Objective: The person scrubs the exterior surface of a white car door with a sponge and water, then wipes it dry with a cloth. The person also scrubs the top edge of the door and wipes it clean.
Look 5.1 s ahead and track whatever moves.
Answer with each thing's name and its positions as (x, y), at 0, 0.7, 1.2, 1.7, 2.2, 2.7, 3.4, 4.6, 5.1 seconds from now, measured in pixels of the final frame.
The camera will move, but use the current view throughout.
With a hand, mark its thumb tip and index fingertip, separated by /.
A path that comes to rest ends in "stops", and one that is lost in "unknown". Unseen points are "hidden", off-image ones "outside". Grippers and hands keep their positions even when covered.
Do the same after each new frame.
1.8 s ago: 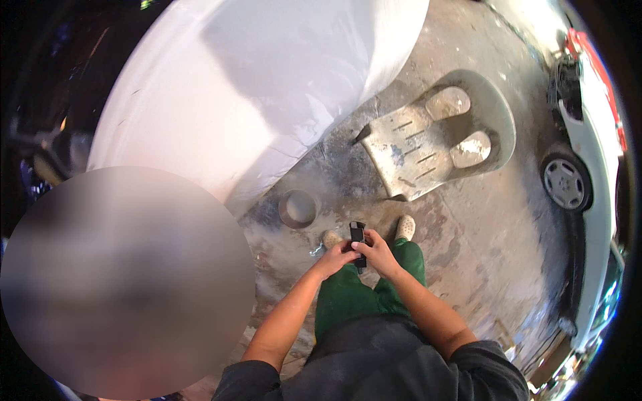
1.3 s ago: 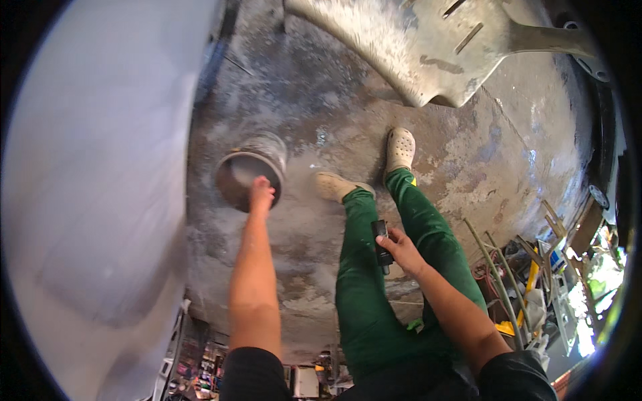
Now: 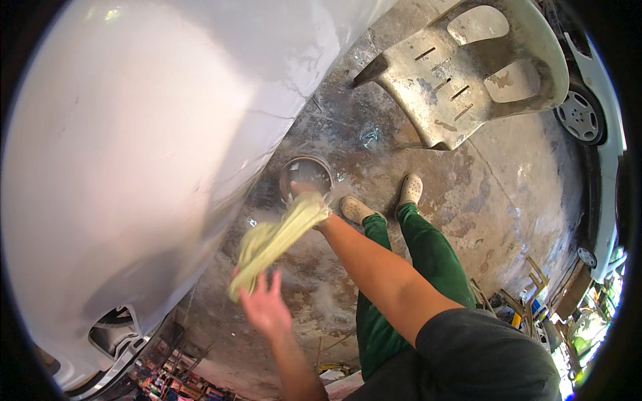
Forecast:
yellow-green cloth: (276, 241) (217, 198) hidden hidden hidden hidden hidden hidden hidden
dark rectangular sanding block: hidden (402, 185) (499, 256) (497, 282) (537, 240) (576, 179) hidden hidden hidden
black sandpaper sheet: hidden (402, 185) (500, 254) (498, 279) (538, 238) (576, 176) hidden hidden hidden
left hand: (235, 292)/(233, 270) (219, 209)/(196, 190) unknown
right hand: (292, 184)/(292, 188) (403, 199)/(406, 179) (497, 254)/(500, 249) (499, 273)/(499, 273) (484, 278)/(482, 280) (576, 174)/(577, 174) unknown

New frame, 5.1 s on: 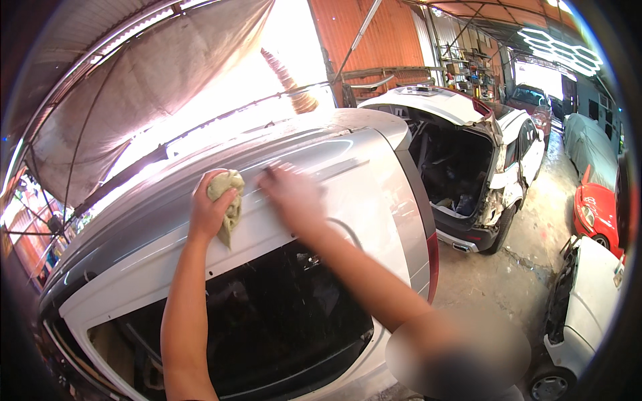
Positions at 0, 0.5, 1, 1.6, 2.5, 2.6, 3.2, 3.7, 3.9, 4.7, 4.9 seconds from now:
yellow-green cloth: (227, 195) (224, 199) (230, 196) (233, 218) (236, 200) (232, 205) (238, 201) (238, 201) (238, 201) (238, 206) (242, 201)
dark rectangular sanding block: (271, 176) (273, 165) (337, 152) (339, 155) (341, 160) (271, 197) (332, 166) (300, 182) (324, 170) (277, 196) (349, 163)
black sandpaper sheet: (271, 176) (273, 165) (336, 152) (338, 155) (341, 160) (271, 197) (332, 166) (300, 182) (324, 170) (276, 196) (348, 162)
left hand: (231, 192)/(225, 175) (230, 200)/(223, 179) (233, 197)/(228, 174) (239, 200)/(231, 178) (243, 204)/(236, 180) (238, 207)/(233, 183) (245, 205)/(238, 181) unknown
right hand: (277, 194)/(267, 178) (283, 183)/(268, 170) (337, 164)/(336, 147) (310, 203)/(296, 183) (342, 173)/(341, 157) (290, 207)/(282, 189) (328, 179)/(332, 166) (302, 196)/(302, 183) (324, 181)/(328, 169) (282, 210)/(280, 188) (344, 169)/(350, 157)

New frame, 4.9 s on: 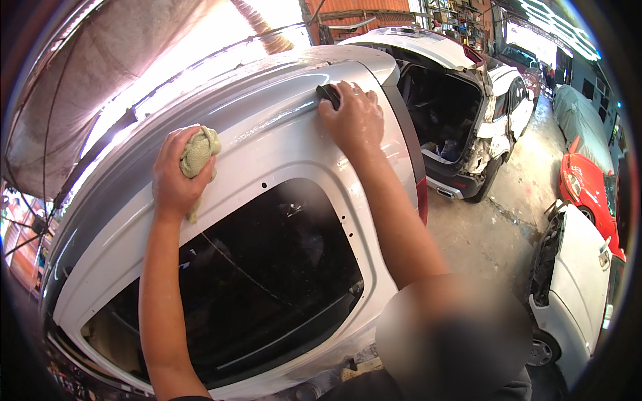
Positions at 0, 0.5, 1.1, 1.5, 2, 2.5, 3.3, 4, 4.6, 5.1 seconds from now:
yellow-green cloth: (200, 152) (196, 157) (200, 154) (200, 155) (198, 158) (198, 160) (225, 150) (454, 211) (443, 309) (453, 326)
dark rectangular sanding block: (329, 96) (285, 116) (331, 95) (310, 102) (253, 130) (269, 131) (392, 231) (438, 313) (437, 337) (444, 352)
black sandpaper sheet: (328, 95) (285, 116) (331, 95) (310, 102) (253, 130) (269, 131) (391, 229) (437, 306) (437, 337) (444, 352)
left hand: (205, 158)/(197, 128) (204, 162)/(195, 132) (206, 160)/(198, 130) (207, 162)/(198, 131) (207, 164)/(198, 133) (206, 167)/(196, 137) (227, 159)/(225, 126) (447, 223)/(454, 199) (336, 173)/(331, 121) unknown
right hand: (323, 103)/(329, 90) (285, 131)/(289, 112) (329, 102)/(336, 88) (310, 112)/(317, 102) (259, 145)/(260, 126) (275, 148)/(272, 123) (388, 238)/(394, 220) (434, 315)/(469, 285) (431, 323)/(446, 302) (442, 340)/(458, 320)

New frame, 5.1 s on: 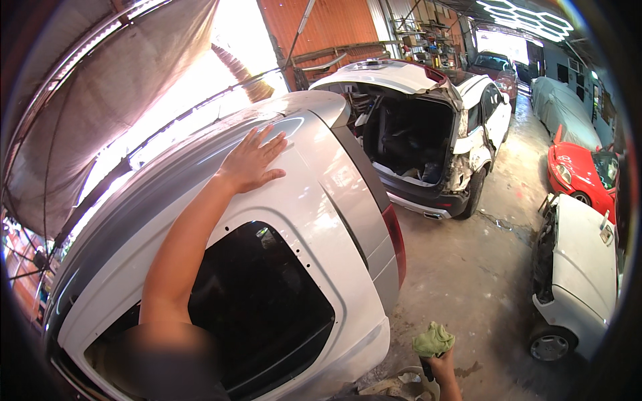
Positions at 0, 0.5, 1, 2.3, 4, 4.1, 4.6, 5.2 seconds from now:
yellow-green cloth: (433, 341) (427, 342) (415, 340) (321, 373) hidden hidden outside (341, 367)
dark rectangular sanding block: (426, 367) (421, 369) (412, 366) (370, 359) (151, 186) (146, 193) (155, 190) (155, 190)
black sandpaper sheet: (426, 367) (421, 369) (411, 367) (355, 358) outside outside (298, 383) (371, 330)
right hand: (421, 355)/(439, 334) (415, 358)/(430, 336) (404, 356)/(420, 332) (357, 364)/(353, 345) (154, 191)/(155, 180) (145, 199)/(144, 184) (301, 379)/(283, 372) (380, 332)/(373, 329)

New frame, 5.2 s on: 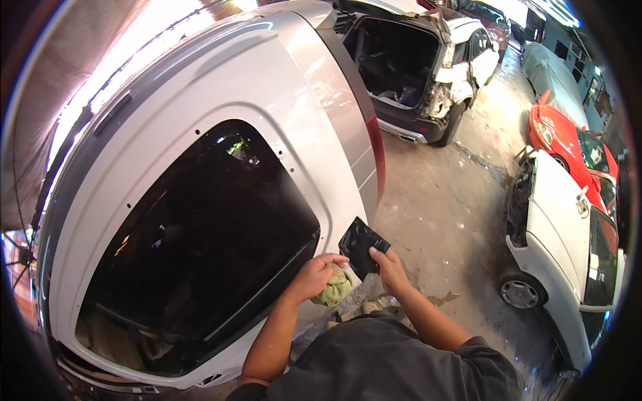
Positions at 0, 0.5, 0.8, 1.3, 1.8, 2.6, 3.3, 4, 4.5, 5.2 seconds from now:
yellow-green cloth: (333, 290) (352, 278) (352, 286) (317, 218) (210, 81) (125, 149) (132, 149) (130, 156) stops
black sandpaper sheet: (362, 247) (367, 241) (369, 258) (400, 246) (413, 232) (260, 44) (212, 74) (211, 73) (199, 82) (246, 53)
left hand: (339, 267)/(346, 261) (364, 257)/(351, 253) (362, 263)/(356, 260) (325, 199)/(310, 193) (226, 101)/(224, 67) (134, 170)/(106, 133) stops
right hand: (373, 249)/(363, 245) (371, 234)/(364, 234) (358, 248)/(363, 233) (390, 239)/(387, 236) (409, 235)/(408, 233) (257, 49)/(257, 39) (215, 72)/(210, 67) (217, 70)/(213, 63) (204, 77)/(199, 71) (247, 53)/(240, 47)

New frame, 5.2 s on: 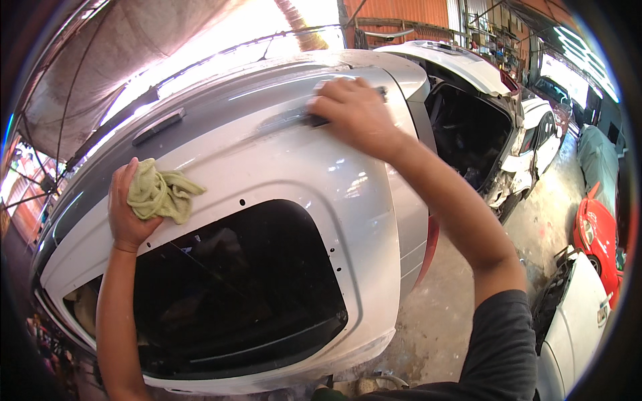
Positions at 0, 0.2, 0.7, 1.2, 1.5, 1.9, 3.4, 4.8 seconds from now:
black sandpaper sheet: (321, 119) (295, 126) (307, 126) (336, 116) (304, 126) (352, 112) (317, 119) (268, 140)
right hand: (322, 119)/(315, 110) (273, 133)/(268, 127) (281, 132)/(276, 126) (316, 121)/(311, 115) (279, 133)/(273, 128) (334, 120)/(327, 111) (322, 118)/(317, 107) (240, 153)/(235, 146)

